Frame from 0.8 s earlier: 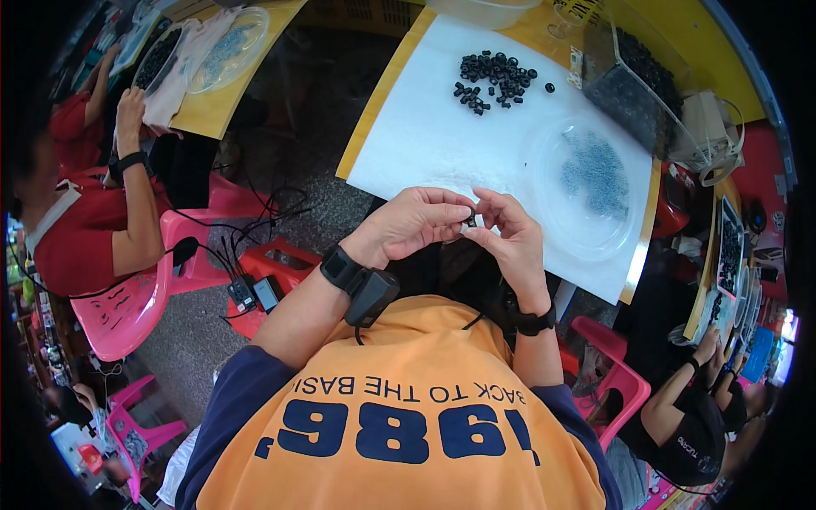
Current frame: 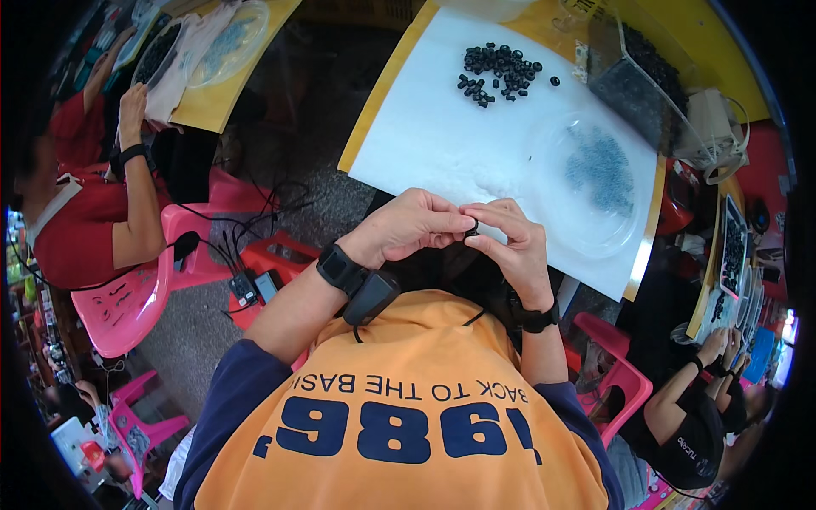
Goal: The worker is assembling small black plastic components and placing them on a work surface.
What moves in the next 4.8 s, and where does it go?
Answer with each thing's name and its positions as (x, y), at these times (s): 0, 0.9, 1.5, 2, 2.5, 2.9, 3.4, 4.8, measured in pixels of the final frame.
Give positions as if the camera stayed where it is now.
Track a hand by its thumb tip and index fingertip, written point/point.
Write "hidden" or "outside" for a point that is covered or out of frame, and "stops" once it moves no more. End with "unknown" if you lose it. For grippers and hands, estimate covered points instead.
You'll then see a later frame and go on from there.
small black plastic cap: (472, 226) (471, 212) (466, 217) (471, 190) hidden hidden hidden hidden
left hand: (467, 219)/(467, 227) (465, 201)/(467, 215) (464, 210)/(462, 222) (465, 198)/(468, 186) (460, 203)/(460, 191) (457, 211)/(458, 191) (455, 207)/(458, 196) (445, 181)/(465, 206)
right hand: (469, 242)/(469, 211) (467, 227)/(465, 195) (463, 230)/(460, 200) (480, 200)/(481, 176) (420, 153)/(415, 115) (420, 175)/(400, 150) (421, 165)/(404, 151) (627, 91)/(623, 78)

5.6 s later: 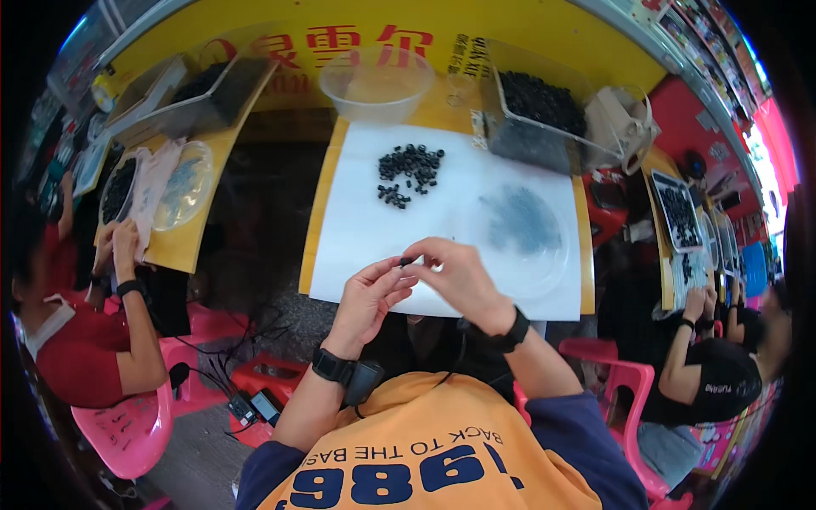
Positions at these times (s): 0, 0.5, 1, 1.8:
small black plastic cap: (405, 261) (408, 275) (408, 274) (417, 277)
left hand: (394, 272)/(401, 262) (401, 277)/(407, 267) (401, 276)/(408, 267) (410, 283)/(415, 270)
right hand: (415, 267)/(411, 252) (461, 266)/(455, 255) (482, 248)/(483, 244) (430, 285)/(432, 276)

